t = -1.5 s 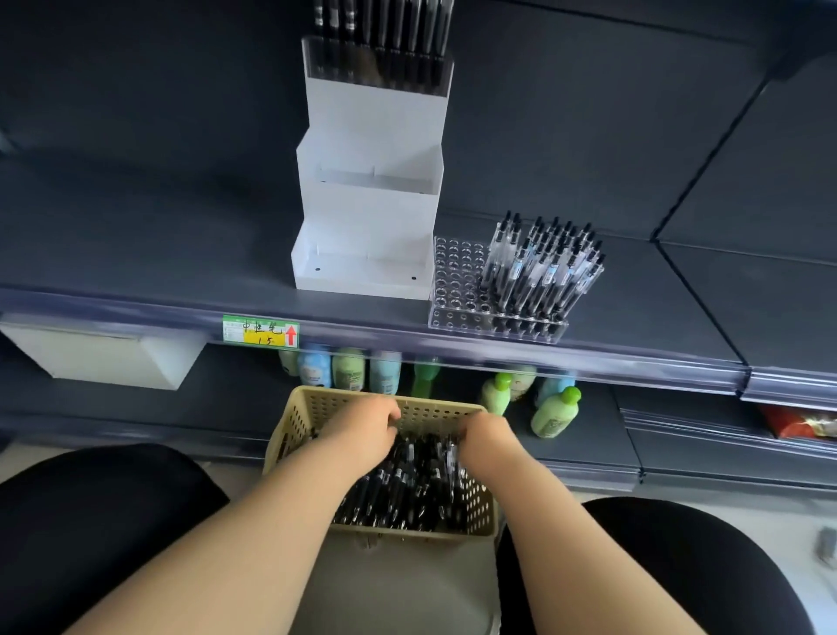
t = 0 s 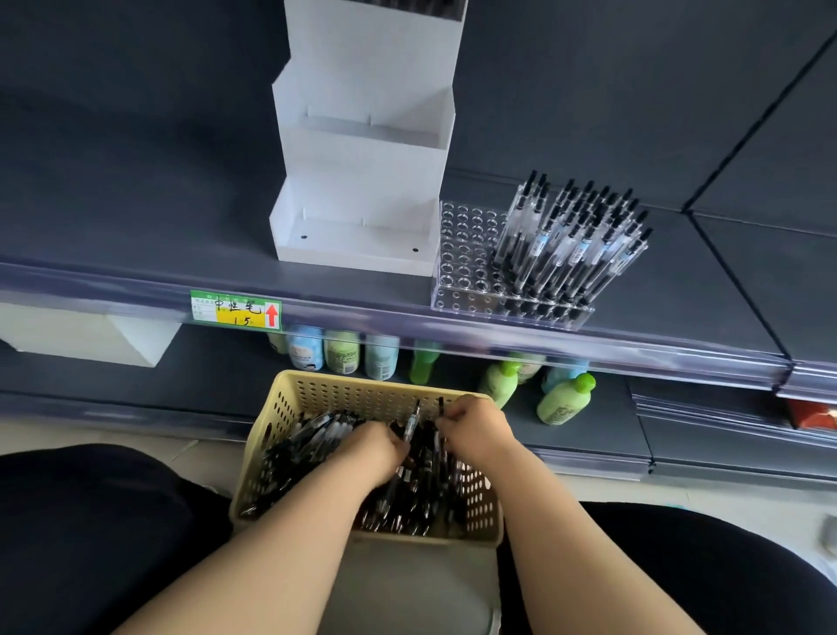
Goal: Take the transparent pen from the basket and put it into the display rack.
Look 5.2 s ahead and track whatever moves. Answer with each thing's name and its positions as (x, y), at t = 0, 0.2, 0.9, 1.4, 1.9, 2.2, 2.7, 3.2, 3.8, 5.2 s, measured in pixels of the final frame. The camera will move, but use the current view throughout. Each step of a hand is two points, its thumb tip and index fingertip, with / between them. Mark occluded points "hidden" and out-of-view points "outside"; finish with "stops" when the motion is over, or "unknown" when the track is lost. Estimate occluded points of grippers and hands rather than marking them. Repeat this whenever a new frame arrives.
transparent pen with black grip: (409, 431) (412, 402) (462, 211) (483, 165) (495, 180) (495, 182) (495, 182) (500, 191) (501, 195) (512, 203)
transparent pen with black grip: (442, 432) (440, 428) (554, 172) (595, 135) (546, 180) (532, 200) (519, 223) (528, 222) hidden hidden
left hand: (410, 440)/(398, 450) (414, 416)/(409, 414) (472, 223)/(468, 205) (489, 179)/(491, 161) (500, 197)/(505, 179) (500, 197)/(504, 177) (500, 195)/(503, 177) (505, 203)/(509, 185) (507, 205)/(510, 189) (516, 216)/(520, 198)
right hand: (443, 418)/(442, 427) (438, 403)/(441, 402) (578, 111)/(579, 118) (636, 103)/(635, 97) (559, 149)/(555, 138) (538, 173)/(534, 163) (542, 191)/(524, 187) (551, 178)/(535, 174) (606, 183)/(556, 189) (593, 188)/(543, 180)

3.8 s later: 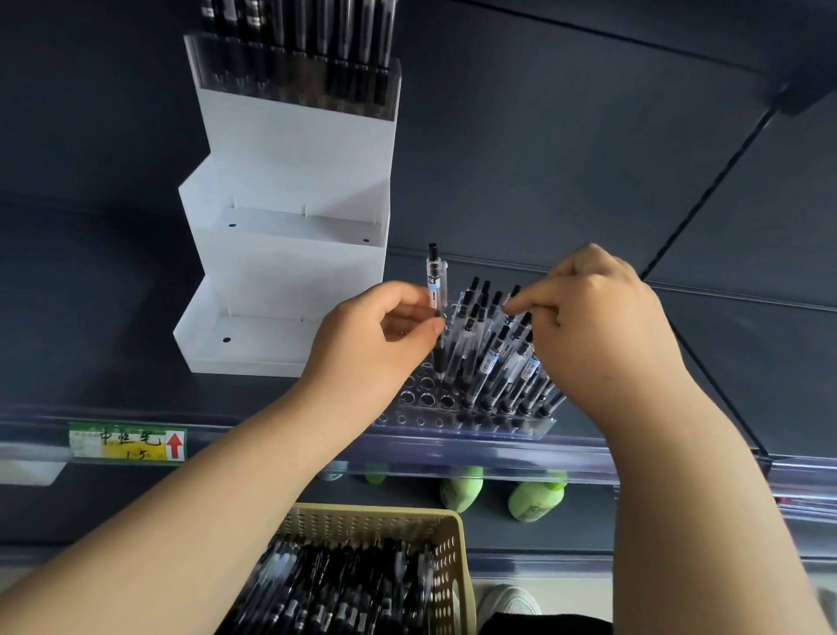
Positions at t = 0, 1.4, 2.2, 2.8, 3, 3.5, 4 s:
transparent pen with black grip: (437, 310) (449, 319) (425, 299) (433, 304) (436, 308) (439, 311) (450, 321)
left hand: (445, 320)/(446, 305) (456, 331)/(457, 317) (432, 312)/(433, 293) (442, 315)/(442, 300) (443, 319)/(443, 303) (448, 320)/(447, 303) (459, 332)/(458, 316)
right hand: (553, 295)/(501, 298) (540, 303)/(485, 291) (534, 309)/(478, 274) (559, 306)/(504, 259) (548, 309)/(491, 259) (555, 309)/(498, 256) (553, 299)/(496, 262)

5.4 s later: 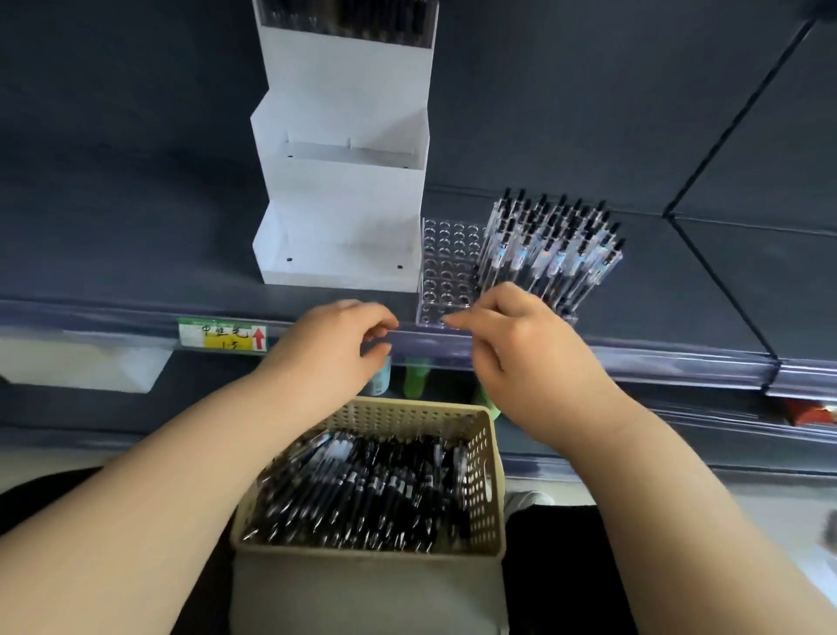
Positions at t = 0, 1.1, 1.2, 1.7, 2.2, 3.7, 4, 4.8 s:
transparent pen with blue label: hidden hidden (438, 474) (458, 473) (464, 472) (388, 212) (408, 159) (423, 180)
transparent pen with black grip: hidden hidden hidden (470, 473) (476, 473) (507, 170) (517, 98) (472, 174)
left hand: (385, 342)/(398, 320) (402, 466)/(413, 464) (425, 474)/(437, 478) (458, 496)/(439, 481) (463, 509)/(439, 484) (421, 270)/(394, 192) (427, 184)/(426, 167) (440, 198)/(429, 151)
right hand: (478, 332)/(445, 313) (444, 462)/(446, 459) (460, 467)/(461, 461) (478, 468)/(484, 473) (475, 469)/(489, 477) (510, 172)/(533, 149) (555, 87)/(552, 88) (478, 169)/(481, 163)

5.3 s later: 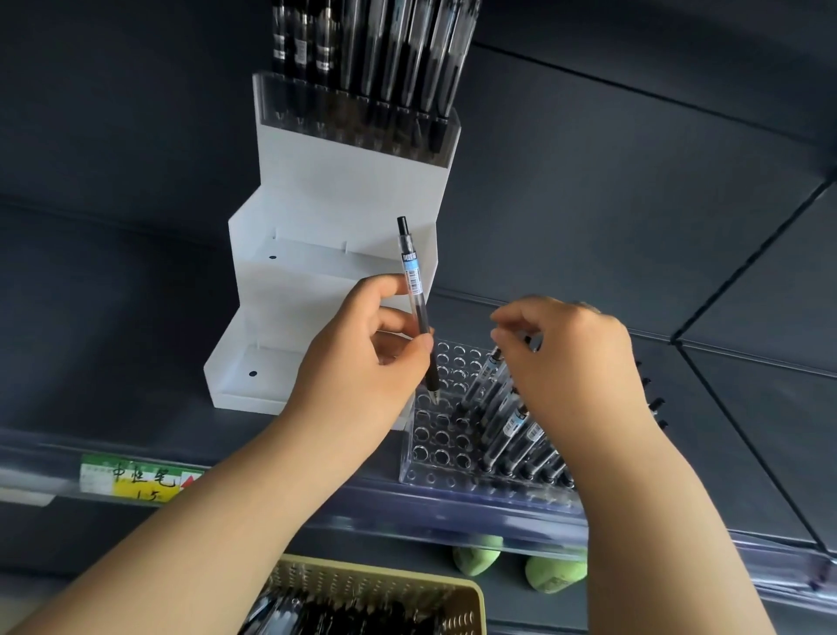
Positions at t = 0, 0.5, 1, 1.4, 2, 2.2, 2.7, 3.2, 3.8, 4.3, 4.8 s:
transparent pen with blue label: (418, 304) (435, 323) (460, 347) (481, 372) (477, 371) (478, 370) (482, 359) stops
left hand: (441, 331)/(435, 292) (456, 348)/(450, 304) (465, 379)/(476, 351) (483, 398)/(492, 372) (471, 398)/(473, 386) (474, 399)/(472, 386) (400, 454)/(411, 421) outside/(280, 628) outside/(257, 632) outside/(259, 582) outside/(269, 587)
right hand: (500, 328)/(490, 315) (497, 317)/(506, 358) (505, 312)/(511, 357) (525, 312)/(565, 371) (531, 306)/(584, 367) (532, 306)/(587, 366) (458, 428)/(454, 437) outside outside unknown

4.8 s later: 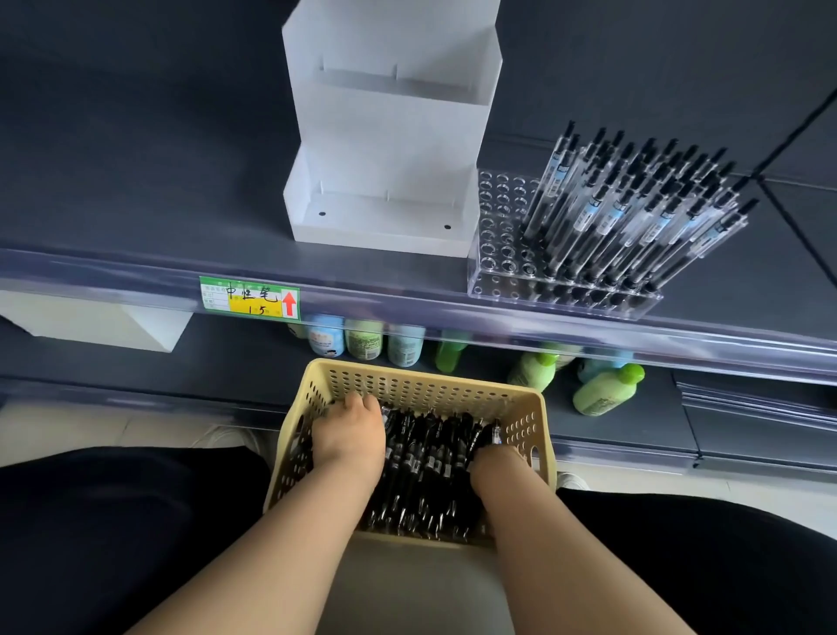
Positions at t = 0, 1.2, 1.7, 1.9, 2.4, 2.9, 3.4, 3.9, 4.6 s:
transparent pen with black grip: hidden (483, 300) (530, 141) (522, 159) (520, 168) (518, 172) (526, 172) (569, 187) (564, 215)
transparent pen with blue label: (496, 440) (552, 280) (656, 44) (622, 77) (583, 151) (586, 155) (571, 187) hidden hidden
left hand: (355, 437)/(360, 398) (489, 298)/(500, 278) (536, 140)/(548, 113) (526, 163)/(537, 137) (524, 172)/(534, 149) (523, 176)/(530, 152) (532, 179)/(541, 152) (576, 203)/(592, 168) (574, 216)/(576, 191)
right hand: (489, 485)/(489, 475) (527, 311)/(536, 277) (643, 20)/outside (656, 14)/(630, 54) (586, 113)/(580, 100) (583, 117)/(579, 102) (595, 134)/(568, 134) (603, 134)/(581, 131) (614, 125)/(595, 121)

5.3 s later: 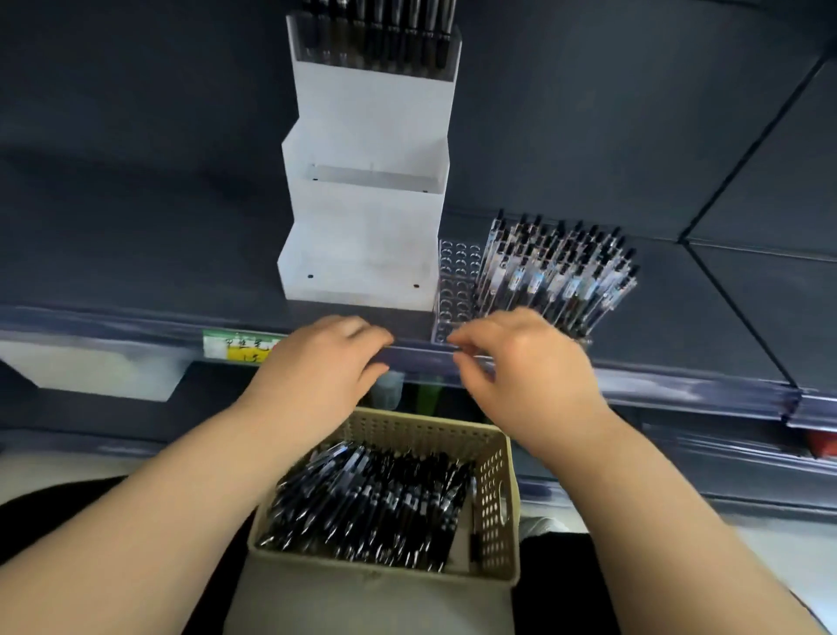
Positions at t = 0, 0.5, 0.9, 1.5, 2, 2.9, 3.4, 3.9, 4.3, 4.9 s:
transparent pen with black grip: hidden hidden hidden (355, 458) (360, 451) (423, 262) (441, 218) (433, 212) (434, 213) (442, 221)
transparent pen with black grip: hidden hidden hidden hidden (462, 463) (514, 214) (493, 191) (479, 211) (467, 232) (467, 232)
left hand: (383, 370)/(389, 342) (313, 472)/(330, 467) (321, 473)/(336, 467) (322, 475)/(329, 467) (345, 464)/(339, 456) (433, 271)/(431, 256) (446, 231)/(448, 214) (442, 224)/(443, 211) (443, 223)/(442, 210) (449, 228)/(445, 217)
right hand: (457, 349)/(448, 336) (481, 486)/(479, 477) (457, 507)/(460, 498) (456, 517)/(459, 507) (456, 495)/(464, 490) (524, 183)/(538, 160) (497, 157)/(494, 138) (489, 183)/(485, 166) (493, 194)/(480, 175) (514, 203)/(479, 199)

